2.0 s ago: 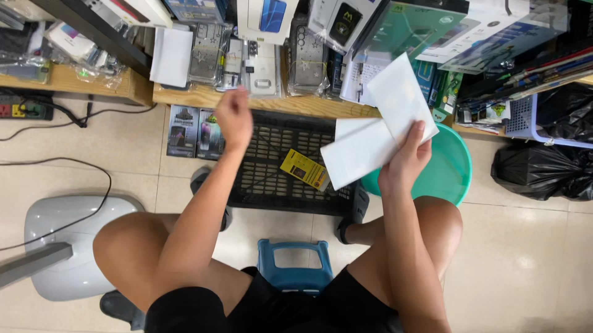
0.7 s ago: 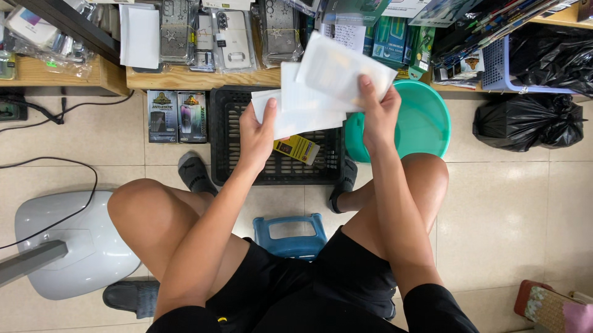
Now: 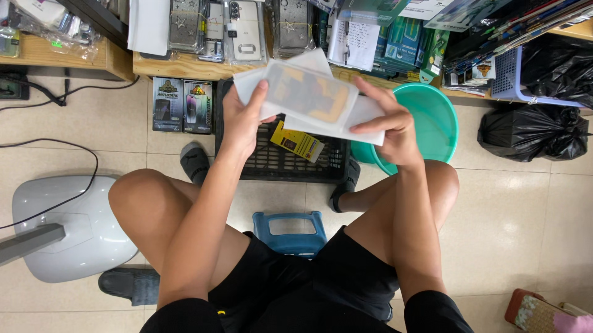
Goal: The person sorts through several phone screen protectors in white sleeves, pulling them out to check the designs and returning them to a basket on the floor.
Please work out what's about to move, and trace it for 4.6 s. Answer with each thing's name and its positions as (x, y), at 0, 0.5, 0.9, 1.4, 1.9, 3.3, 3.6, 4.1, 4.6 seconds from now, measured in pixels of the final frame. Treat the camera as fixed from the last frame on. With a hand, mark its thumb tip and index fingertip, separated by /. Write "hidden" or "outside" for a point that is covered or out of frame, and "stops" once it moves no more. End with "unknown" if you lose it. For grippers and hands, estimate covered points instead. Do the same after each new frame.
stack of screen protectors in white sleeves: (310, 95) (312, 89) (318, 77) (315, 99) (308, 110) (320, 71) (308, 86) (386, 65) (333, 94)
left hand: (264, 80)/(264, 84) (282, 91)/(276, 87) (250, 79)/(263, 77) (267, 88)/(276, 85) (259, 83)/(266, 81) (250, 75)/(221, 51) (280, 95)/(252, 73) (267, 85)/(270, 78) (305, 118)/(305, 127)
right hand: (354, 132)/(356, 134) (356, 94)/(356, 92) (377, 81)/(372, 87) (353, 92)/(353, 96) (346, 111)/(349, 112) (426, 78)/(423, 79) (345, 99)/(344, 100) (408, 79)/(400, 87) (380, 88)/(378, 86)

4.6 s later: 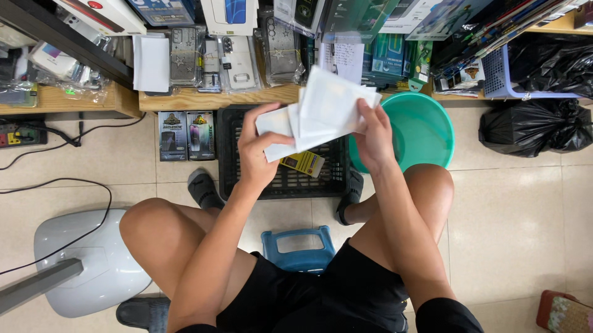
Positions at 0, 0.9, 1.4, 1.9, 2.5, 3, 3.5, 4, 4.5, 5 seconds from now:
stack of screen protectors in white sleeves: (320, 113) (316, 118) (320, 132) (321, 139) (329, 135) (306, 105) (288, 127) (273, 133) (304, 133) (305, 140)
left hand: (294, 137)/(293, 146) (295, 126)/(299, 119) (305, 130)/(307, 125) (304, 127)/(310, 130) (299, 127)/(310, 129) (284, 122)/(282, 122) (284, 110)/(304, 109) (249, 101)/(257, 89) (259, 114)/(274, 124) (271, 109)/(287, 133)
right hand: (365, 102)/(364, 100) (312, 163)/(361, 80) (306, 161)/(340, 92) (305, 168)/(339, 105) (311, 156)/(349, 92) (315, 123)/(314, 120) (310, 135)/(298, 135) (289, 153)/(293, 158) (324, 115)/(320, 130) (341, 113)/(328, 130)

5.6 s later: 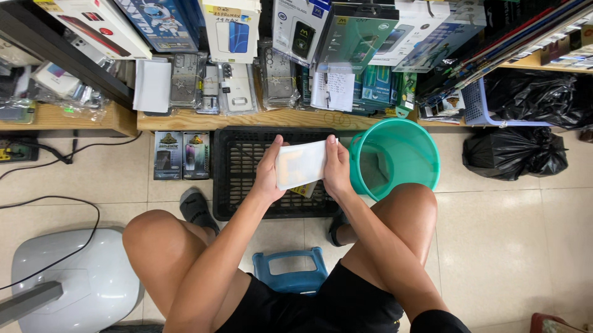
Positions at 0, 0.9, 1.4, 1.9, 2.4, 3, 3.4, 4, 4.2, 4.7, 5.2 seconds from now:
stack of screen protectors in white sleeves: (302, 165) (314, 128) (271, 142) (269, 150) (283, 137) (283, 130) (287, 127) (293, 125) (291, 124) (284, 123) (280, 120)
left hand: (281, 137)/(290, 155) (251, 122)/(269, 124) (279, 135)/(284, 116) (246, 126)/(257, 109) (275, 136)/(303, 135) (281, 141)/(292, 154) (279, 140)/(291, 149) (279, 140)/(288, 142) (284, 141)/(288, 140) (278, 138)/(279, 137) (276, 134)/(276, 136)
right hand: (333, 136)/(321, 152) (354, 125)/(338, 138) (294, 155)/(295, 154) (288, 174)/(291, 179) (298, 162)/(296, 172) (295, 161)/(291, 172) (300, 158)/(294, 168) (305, 155)/(295, 161) (304, 155)/(295, 161) (303, 149)/(300, 155) (303, 148)/(301, 153)

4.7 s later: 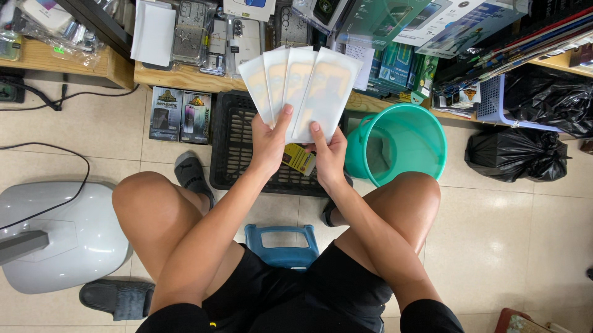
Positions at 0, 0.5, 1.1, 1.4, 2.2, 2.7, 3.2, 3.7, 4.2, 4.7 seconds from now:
stack of screen protectors in white sleeves: (300, 93) (298, 88) (296, 90) (299, 93) (266, 111) (268, 103) (295, 137) (290, 143) (263, 135) (268, 136)
yellow flat package: (298, 158) (298, 158) (298, 158) (298, 158) (298, 158) (298, 158) (277, 147) (267, 142) (235, 133) (248, 118)
left hand: (293, 108)/(295, 107) (293, 103)/(292, 105) (296, 106)/(291, 102) (284, 102)/(289, 107) (289, 108)/(254, 91) (301, 123)/(257, 88) (300, 127)/(286, 105) (334, 172)/(333, 158) (336, 177)/(336, 163) (336, 178)/(336, 163)
right hand: (316, 124)/(312, 130) (316, 123)/(312, 128) (316, 122)/(313, 126) (319, 122)/(315, 124) (270, 155)/(286, 124) (281, 144)/(291, 138) (291, 153)/(298, 151) (289, 153)/(297, 156) (259, 145)/(268, 150) (265, 147)/(274, 149)

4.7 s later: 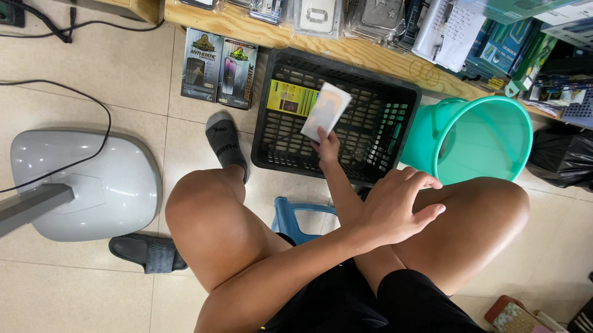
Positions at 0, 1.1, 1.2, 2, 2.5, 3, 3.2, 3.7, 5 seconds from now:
stack of screen protectors in white sleeves: (326, 112) (303, 100) (300, 100) (284, 101) (285, 100) (296, 109) stops
single white sleeve: hidden hidden hidden hidden (293, 112) (383, 113) (389, 130) (404, 150) (400, 144)
left hand: (438, 211)/(439, 189) (441, 218)/(441, 194) (442, 220)/(442, 194) (438, 223)/(440, 202) (439, 206)/(439, 188) (439, 135)/(363, 84) (414, 121)/(362, 85) (443, 144)/(398, 95) (406, 168)/(425, 125)
right hand: (320, 123)/(327, 125) (306, 109)/(310, 111) (298, 110)/(304, 113) (286, 110)/(290, 111) (302, 121)/(304, 120) (395, 149)/(397, 148) (385, 192)/(393, 169) (392, 193)/(405, 185) (461, 144)/(450, 144)

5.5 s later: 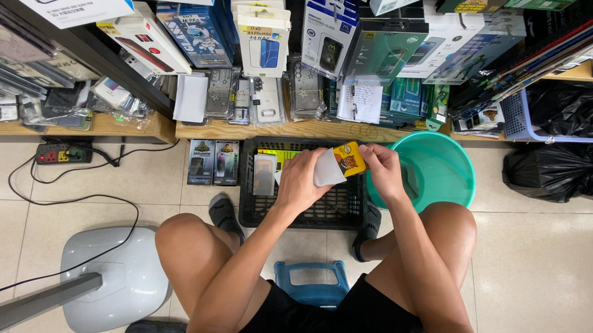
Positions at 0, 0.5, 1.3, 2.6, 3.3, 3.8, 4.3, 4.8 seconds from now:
single white sleeve: (324, 170) (324, 169) (324, 170) (329, 177) (302, 162) (308, 141) (299, 139) (301, 139)
yellow tiger-print screen protector: (348, 159) (348, 158) (349, 158) (355, 144) (382, 138) (331, 154) (321, 155) (323, 156)
left hand: (332, 187)/(325, 152) (331, 186)/(324, 151) (332, 186)/(325, 151) (350, 193)/(336, 155) (301, 151)/(294, 140) (312, 140)/(322, 143) (304, 142)/(311, 143) (308, 140)/(314, 145)
right hand: (363, 148)/(363, 166) (362, 145)/(361, 165) (361, 145)/(360, 163) (345, 166)/(358, 129) (407, 138)/(366, 134) (350, 149)/(318, 156) (343, 151)/(304, 172) (344, 150)/(308, 175)

